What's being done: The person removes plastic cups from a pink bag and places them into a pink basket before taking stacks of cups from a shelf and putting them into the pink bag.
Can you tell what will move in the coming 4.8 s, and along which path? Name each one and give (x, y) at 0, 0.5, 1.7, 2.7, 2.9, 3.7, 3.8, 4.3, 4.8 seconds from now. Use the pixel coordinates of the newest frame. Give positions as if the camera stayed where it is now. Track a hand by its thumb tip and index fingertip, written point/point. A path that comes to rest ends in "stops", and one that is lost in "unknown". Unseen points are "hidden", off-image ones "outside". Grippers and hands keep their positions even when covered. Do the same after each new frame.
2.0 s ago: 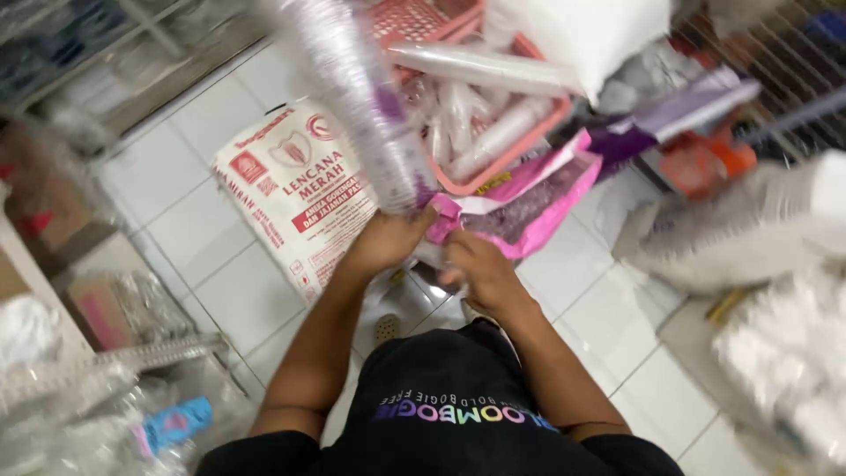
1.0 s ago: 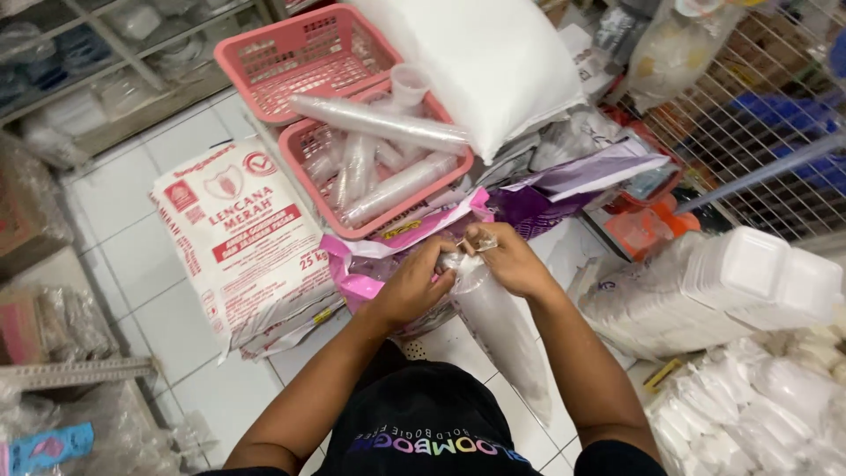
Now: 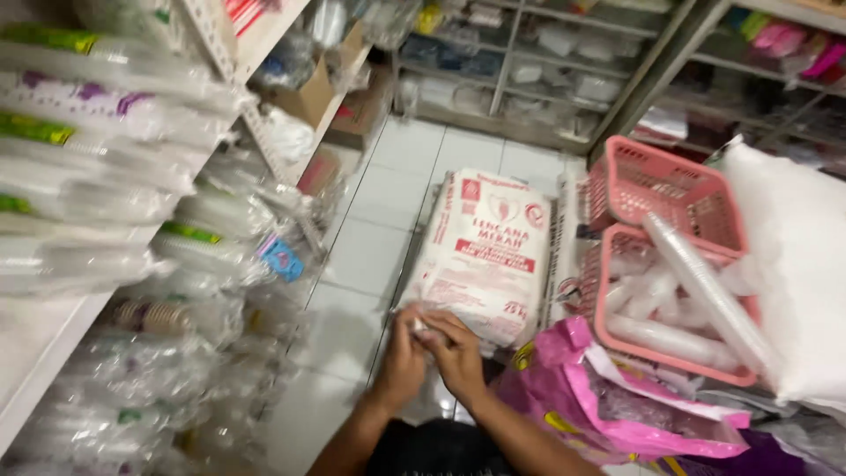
purple-printed sleeve of plastic cups: (434, 386) (312, 305) (289, 134) (61, 99) hidden hidden hidden hidden hidden
stack of clear plastic cups: (648, 291) (648, 291) (648, 291) (648, 291) (648, 291) (648, 291) (630, 282) (626, 294) (611, 293)
left hand: (424, 331)/(418, 304) (299, 318)/(291, 284) (360, 193)/(346, 173) (350, 231)/(351, 213) (395, 303)/(404, 289) (617, 315)/(612, 283) (625, 311)/(612, 268) (600, 317)/(596, 286) (576, 325)/(567, 287)
right hand: (424, 336)/(422, 317) (322, 310)/(321, 291) (375, 107)/(375, 98) (381, 232)/(378, 240) (464, 323)/(454, 327) (601, 438)/(589, 429) (602, 437)/(591, 428) (640, 428)/(629, 421) (668, 400)/(660, 394)

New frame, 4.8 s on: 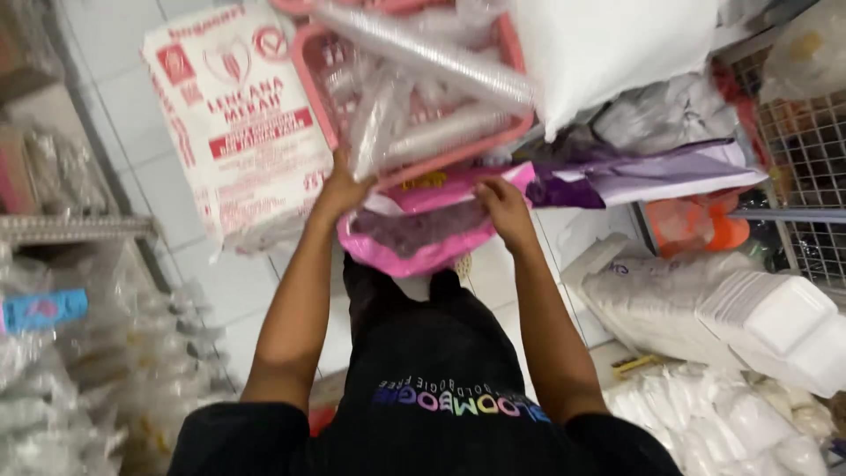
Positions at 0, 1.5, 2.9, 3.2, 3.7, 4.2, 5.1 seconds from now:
stack of clear plastic cups: (375, 126) (336, 128) (382, 191) (389, 216) (409, 224) (432, 215) (360, 176)
long stack of clear plastic cups: (426, 56) (426, 56) (426, 56) (408, 46) (485, 29) (480, 57) (442, 71)
left hand: (372, 182)/(343, 144) (330, 179)/(315, 113) (380, 234)/(375, 171) (393, 255)/(373, 200) (416, 261)/(389, 209) (429, 253)/(413, 202) (349, 222)/(347, 172)
right hand: (482, 194)/(478, 188) (372, 133)/(376, 113) (446, 144)/(464, 110) (504, 112)/(513, 54) (603, 16)/outside (684, 65)/(682, 37) (601, 51)/(617, 52)

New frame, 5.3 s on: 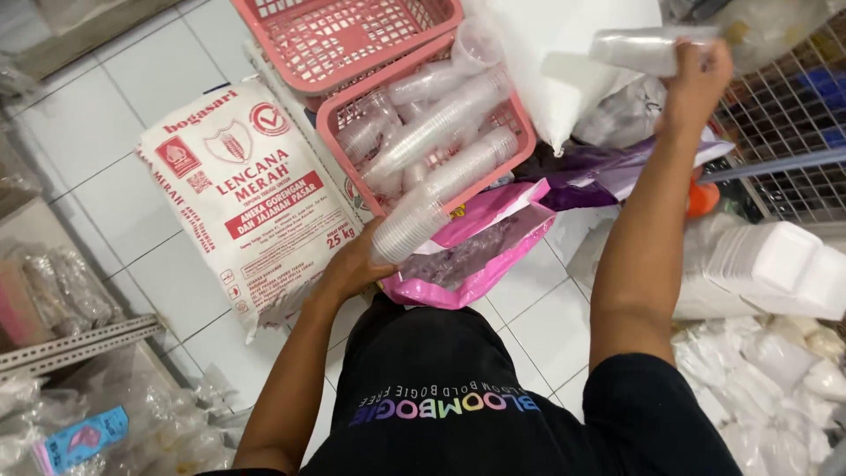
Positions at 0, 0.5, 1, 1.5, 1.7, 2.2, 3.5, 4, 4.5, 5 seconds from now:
stack of clear plastic cups: (410, 226) (417, 216) (370, 225) (435, 211) (465, 212) (414, 235) (392, 218) (384, 183) (444, 194) (650, 388)
long stack of clear plastic cups: (436, 128) (436, 128) (454, 133) (428, 132) (428, 132) (428, 132) (406, 124) hidden hidden hidden
left hand: (398, 272)/(387, 219) (387, 263)/(385, 205) (356, 281)/(336, 229) (404, 262)/(392, 208) (422, 271)/(413, 218) (420, 309)/(379, 268) (372, 295)/(338, 251) (329, 259)/(311, 206) (343, 235)/(349, 187) (525, 323)/(568, 295)
right hand: (680, 45)/(685, 53) (458, 203)/(458, 187) (515, 90)/(523, 93) (585, 124)/(596, 115) (524, 175)/(526, 157) (451, 87)/(451, 87) (435, 111)/(453, 87) (519, 92)/(553, 67) (603, 194)/(557, 170) (560, 283)/(530, 255)

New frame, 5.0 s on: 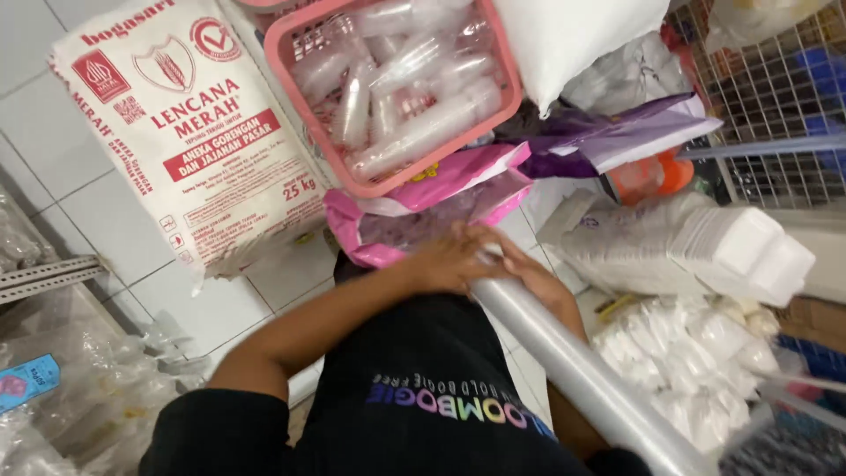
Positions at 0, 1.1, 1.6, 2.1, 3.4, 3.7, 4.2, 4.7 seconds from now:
stack of clear plastic cups: (582, 370) (708, 448) outside (679, 398) (621, 240) (577, 289) (453, 330) outside
clear plastic sleeve with purple print: hidden hidden hidden hidden (615, 248) (580, 298) (459, 332) outside
right hand: (507, 264)/(482, 233) (648, 354)/(636, 325) (569, 368)/(547, 324) (703, 271)/(684, 216) (614, 194)/(634, 189) (527, 274)/(516, 246) (416, 333)/(388, 297) (330, 416)/(293, 389)

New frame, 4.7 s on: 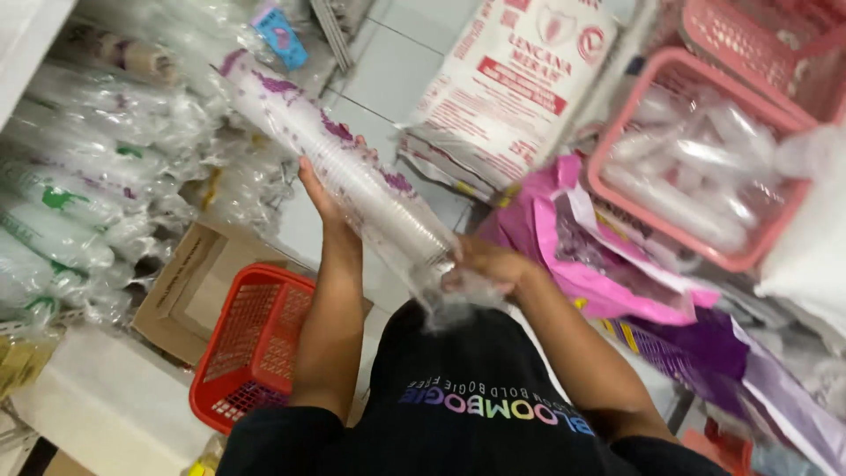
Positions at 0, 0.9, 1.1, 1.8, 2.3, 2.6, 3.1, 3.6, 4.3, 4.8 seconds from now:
stack of clear plastic cups: (350, 178) (210, 95) (168, 72) outside outside outside hidden hidden hidden hidden
clear plastic sleeve with purple print: (344, 175) (180, 90) (127, 57) outside outside outside hidden hidden hidden hidden
stack of clear plastic cups: (674, 209) (674, 209) (674, 209) (674, 209) (674, 209) (674, 209) (674, 209) (674, 209) (605, 220) (586, 221)
left hand: (299, 164)/(335, 137) (157, 108)/(162, 104) (51, 62)/(68, 16) outside outside outside (474, 167)/(483, 163) (606, 195)/(638, 164) (591, 225)/(632, 189) (584, 256)/(585, 195)
right hand: (442, 258)/(425, 228) (367, 169)/(379, 131) (348, 111)/(370, 133) outside outside outside (506, 265)/(515, 264) (523, 310)/(525, 309) (640, 246)/(641, 230) (728, 195)/(779, 190)

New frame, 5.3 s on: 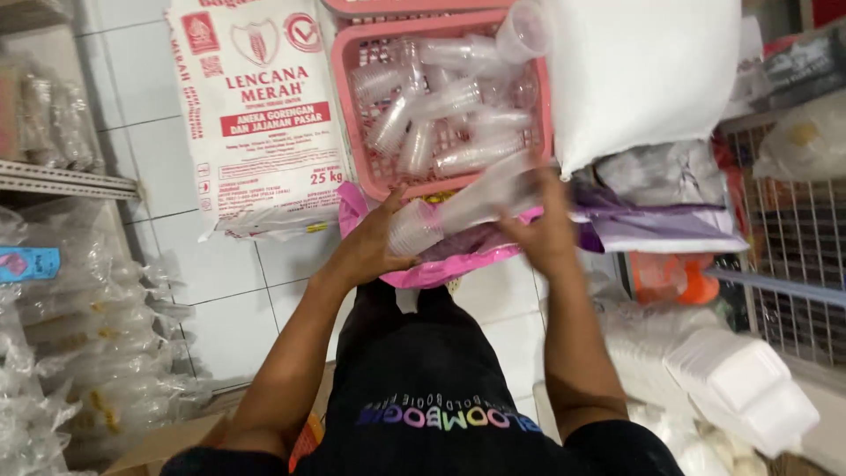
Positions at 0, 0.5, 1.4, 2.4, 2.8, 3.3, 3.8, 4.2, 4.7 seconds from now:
stack of clear plastic cups: (415, 227) (375, 213) (453, 259) (317, 178) (318, 179) (297, 183) (317, 201) (334, 233) (514, 334)
short stack of clear plastic cups: (500, 122) (500, 122) (500, 122) (467, 80) (473, 108) (444, 128) (431, 152) hidden hidden
left hand: (415, 266)/(402, 190) (373, 256)/(368, 193) (428, 310)/(421, 254) (305, 235)/(310, 174) (307, 231)/(322, 167) (293, 236)/(302, 172) (297, 250)/(304, 185) (311, 268)/(319, 210) (449, 256)/(445, 226)
right hand: (499, 208)/(534, 155) (498, 146)/(539, 124) (489, 222)/(489, 187) (472, 103)/(497, 94) (486, 109)/(497, 111) (452, 136)/(477, 135) (451, 157)/(456, 131) (467, 153)/(424, 161) (538, 277)/(498, 261)

